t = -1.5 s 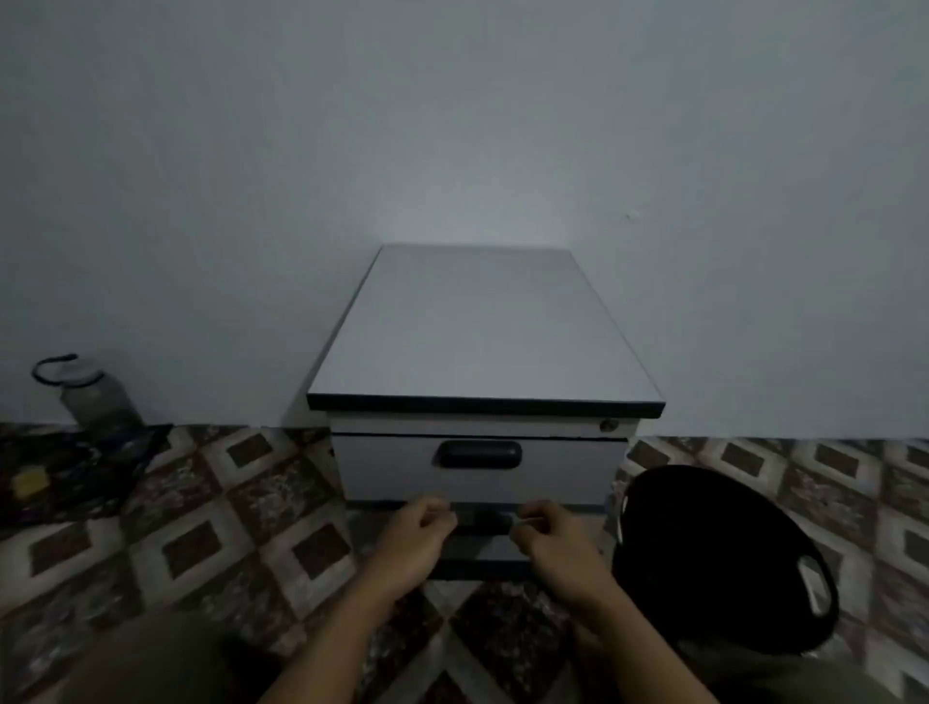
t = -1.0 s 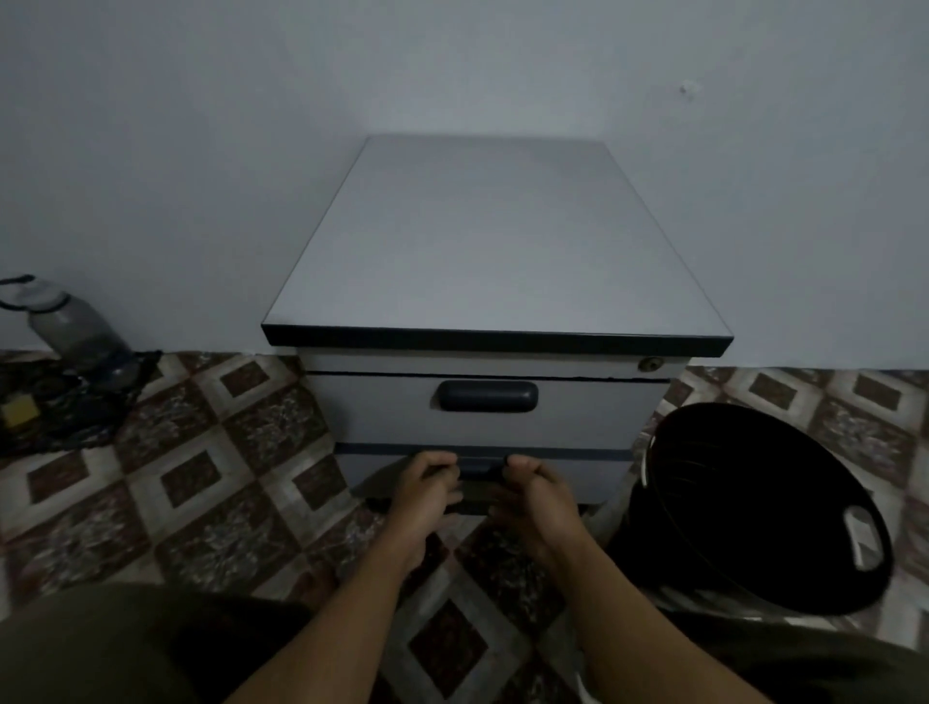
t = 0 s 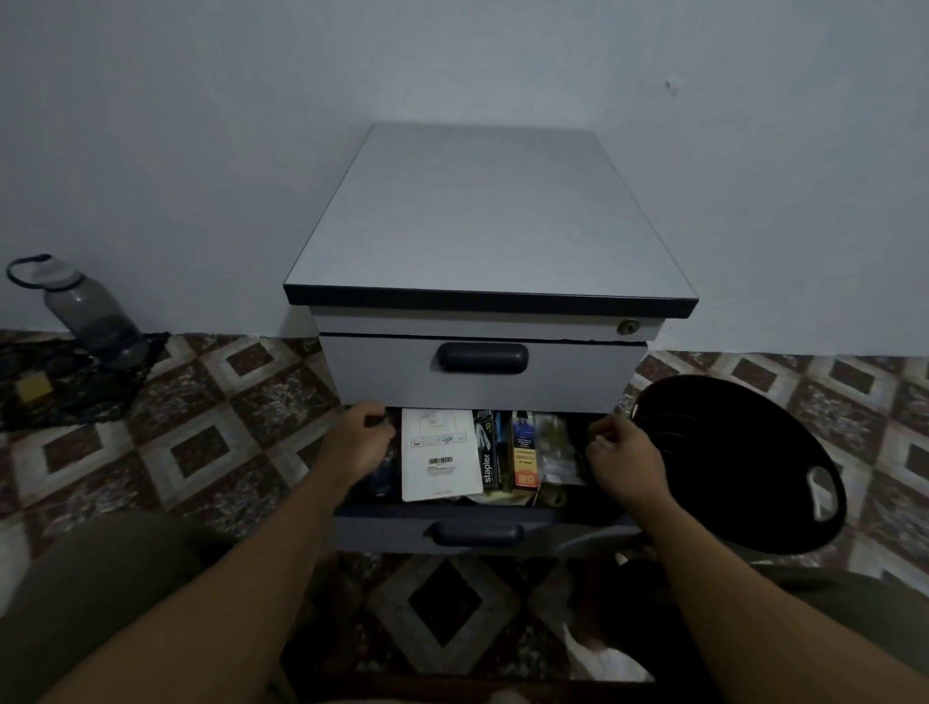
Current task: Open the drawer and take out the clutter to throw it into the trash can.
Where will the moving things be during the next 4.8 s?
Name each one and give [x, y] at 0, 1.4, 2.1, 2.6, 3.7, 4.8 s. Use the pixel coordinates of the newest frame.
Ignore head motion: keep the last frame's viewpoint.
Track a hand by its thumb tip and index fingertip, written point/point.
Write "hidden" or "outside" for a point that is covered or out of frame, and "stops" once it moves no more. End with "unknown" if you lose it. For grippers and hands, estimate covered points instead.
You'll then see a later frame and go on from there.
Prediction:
lower cabinet drawer: [479, 486] [476, 535] stops
bunch of stapler packaging and yellow box: [472, 454] [472, 454] [471, 532] [475, 528] [475, 513] [477, 496]
left hand: [389, 425]/[385, 410] [398, 483]/[394, 464] [470, 516]/[438, 462] [464, 525]/[439, 474] [480, 489]/[451, 447] [474, 475]/[439, 415]
right hand: [591, 447]/[590, 434] [563, 507]/[588, 483] [486, 507]/[514, 490] [495, 509]/[522, 492] [470, 505]/[465, 492] [479, 493]/[464, 472]

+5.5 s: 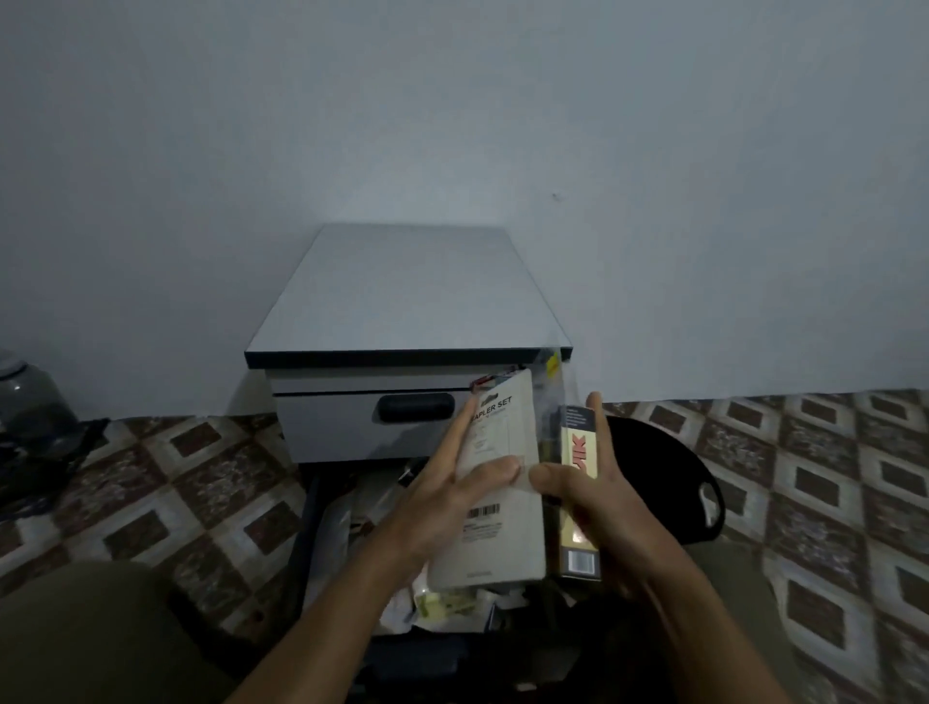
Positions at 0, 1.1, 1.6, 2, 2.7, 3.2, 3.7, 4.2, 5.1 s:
bunch of stapler packaging and yellow box: [515, 479] [651, 465] [619, 520] stops
bunch of white wrappers and cards: [406, 566] [406, 566] [406, 566] [406, 566] [415, 514] [414, 502] stops
left hand: [511, 463]/[473, 391] [667, 440]/[636, 415] [629, 454]/[604, 428] [567, 449]/[551, 418] [405, 521]/[368, 482] [397, 506]/[388, 474] [415, 522]/[388, 484] [415, 529]/[385, 494] [393, 515]/[362, 489]
right hand: [529, 482]/[589, 385] [672, 444]/[687, 411] [646, 462]/[675, 459] [594, 431]/[597, 430] [445, 550]/[486, 502] [453, 517]/[470, 498] [441, 524]/[460, 507] [437, 518]/[450, 493] [456, 491]/[457, 495]

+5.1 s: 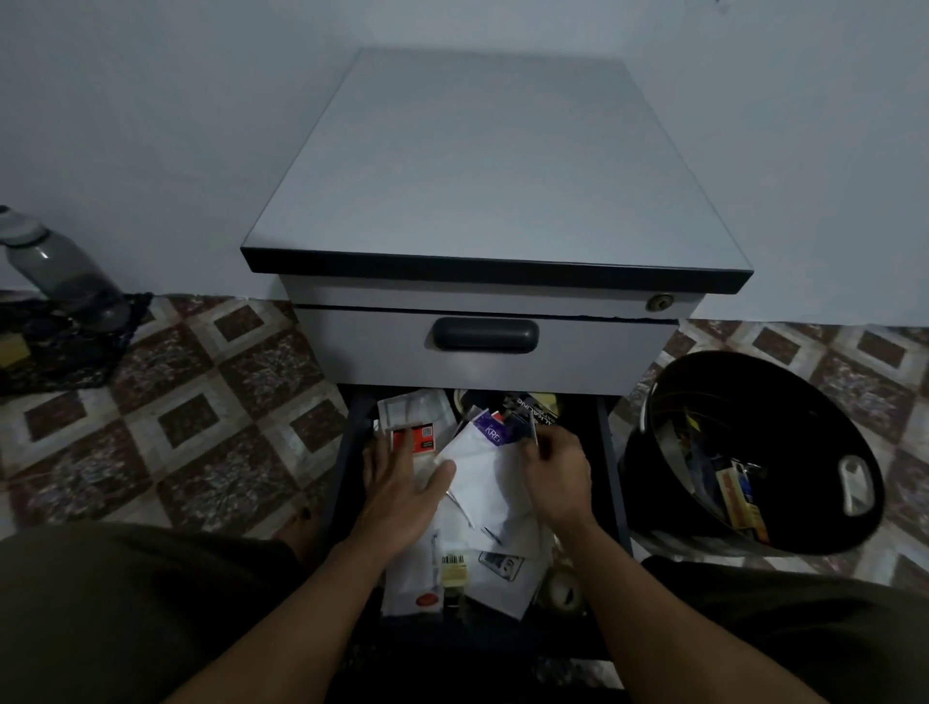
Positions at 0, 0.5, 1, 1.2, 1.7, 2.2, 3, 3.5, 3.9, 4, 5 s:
bunch of white wrappers and cards: [476, 505] [472, 507] [475, 508] [476, 509] [482, 513] [465, 531] [466, 513] [469, 514] [473, 522] [475, 523] [464, 530]
left hand: [447, 460]/[410, 420] [446, 489]/[415, 420] [448, 494]/[419, 422] [448, 495]/[421, 422] [448, 465]/[418, 425] [435, 533]/[435, 476] [374, 479]/[384, 427] [436, 469]/[416, 421] [432, 496]/[420, 446] [433, 501]/[421, 447] [417, 522]/[430, 477]
right hand: [525, 439]/[526, 441] [497, 455]/[516, 435] [508, 449]/[524, 420] [512, 460]/[521, 429] [541, 448]/[547, 432] [505, 510]/[510, 467] [510, 496]/[517, 459] [511, 494]/[516, 456] [523, 506]/[518, 465] [525, 505]/[517, 465] [497, 517]/[497, 472]

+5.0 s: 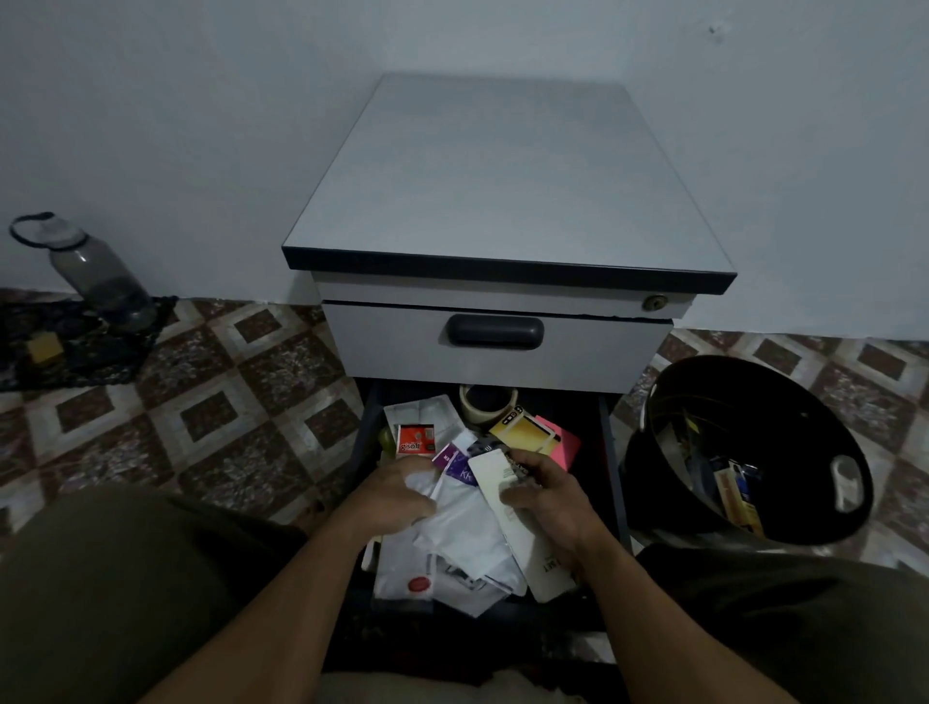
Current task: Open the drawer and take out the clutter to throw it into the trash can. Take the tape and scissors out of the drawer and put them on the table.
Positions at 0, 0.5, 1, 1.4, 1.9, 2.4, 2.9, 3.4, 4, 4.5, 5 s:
bunch of white wrappers and cards: [472, 515] [472, 515] [474, 508] [482, 523] [520, 568] [862, 536] outside [778, 459] [724, 457] [753, 453] [753, 453]
left hand: [428, 505]/[440, 465] [432, 508]/[443, 466] [434, 482]/[454, 446] [443, 496]/[443, 435] [475, 522]/[481, 444] [757, 444]/[774, 397] [892, 442]/[876, 419] [750, 421]/[751, 393] [684, 462]/[671, 451] [721, 412]/[718, 414] [496, 440]/[495, 421]
right hand: [503, 502]/[504, 461] [502, 500]/[505, 460] [502, 488]/[506, 446] [510, 504]/[511, 461] [561, 524]/[566, 474] [914, 463]/[905, 409] outside [834, 460]/[828, 422] [741, 481]/[745, 439] [776, 428]/[780, 409] [614, 429]/[612, 415]

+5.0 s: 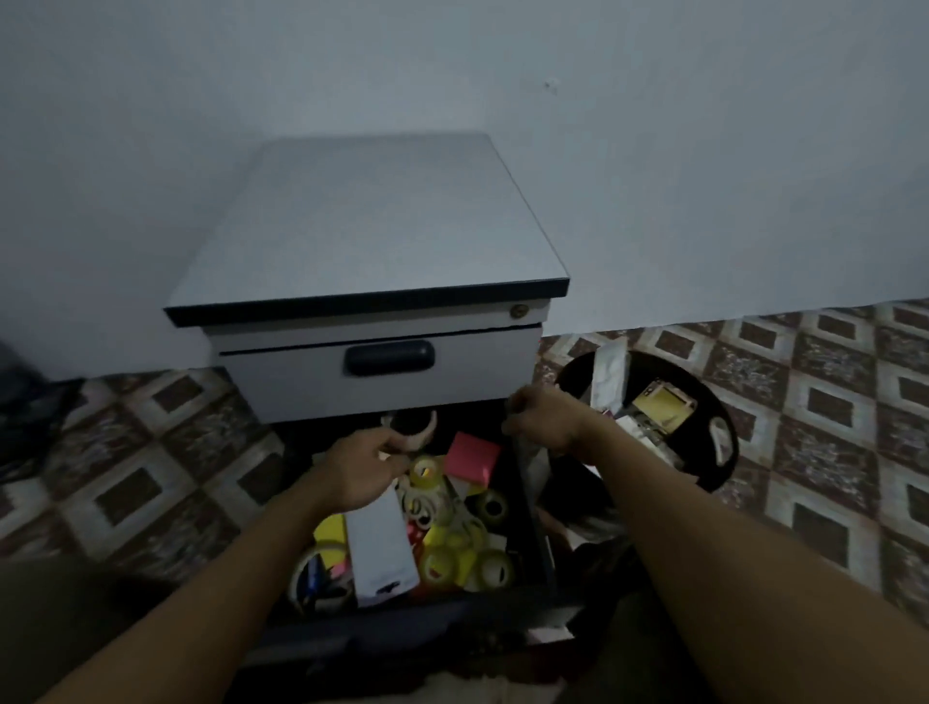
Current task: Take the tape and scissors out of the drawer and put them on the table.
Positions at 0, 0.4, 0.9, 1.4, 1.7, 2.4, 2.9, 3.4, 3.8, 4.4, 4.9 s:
white backing card: [380, 544] [380, 544] [379, 537] [427, 506] [482, 478] [584, 435] [601, 440] stops
left hand: [406, 456]/[406, 440] [349, 509]/[343, 470] [355, 526]/[354, 485] [383, 503]/[381, 466] [431, 502]/[425, 467] [467, 497]/[450, 460] [465, 494]/[450, 456] [419, 475]/[409, 449] [359, 482]/[352, 460] [384, 525]/[371, 483] [391, 546]/[384, 509]
right hand: [504, 425]/[506, 414] [408, 528]/[410, 500] [407, 557]/[394, 521] [458, 517]/[440, 494] [519, 472]/[490, 456] [631, 431]/[588, 419] [662, 426]/[632, 404] [614, 433]/[589, 422] [522, 440]/[503, 429] [447, 481]/[441, 467] [431, 484]/[433, 463]

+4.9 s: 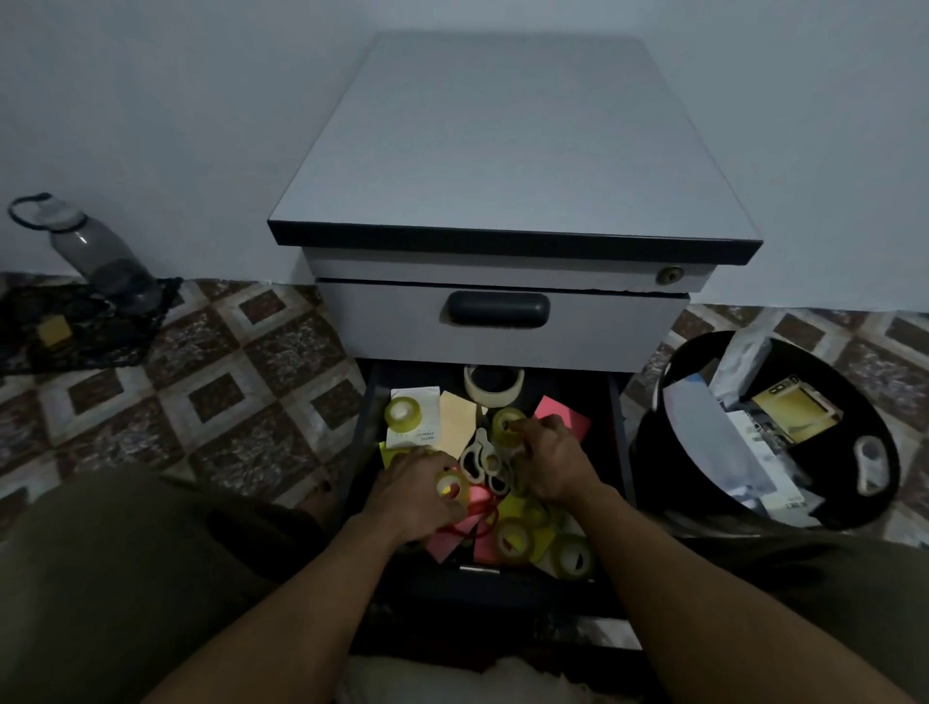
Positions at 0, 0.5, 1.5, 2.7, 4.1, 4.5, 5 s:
small yellow tape roll: [451, 488] [449, 475] [409, 383] [356, 141] [351, 147] stops
small yellow tape roll: [508, 427] [510, 428] [496, 374] [449, 147] [463, 149] stops
left hand: [467, 509]/[461, 468] [460, 492]/[453, 460] [433, 406]/[426, 339] [374, 162]/[351, 120] [323, 259]/[277, 224] [453, 455]/[449, 433] [519, 554]/[516, 501]
right hand: [515, 453]/[517, 428] [514, 457]/[515, 433] [500, 391]/[511, 388] [445, 141]/[459, 143] [589, 239]/[590, 219] [561, 451]/[560, 436] [536, 547]/[566, 480]

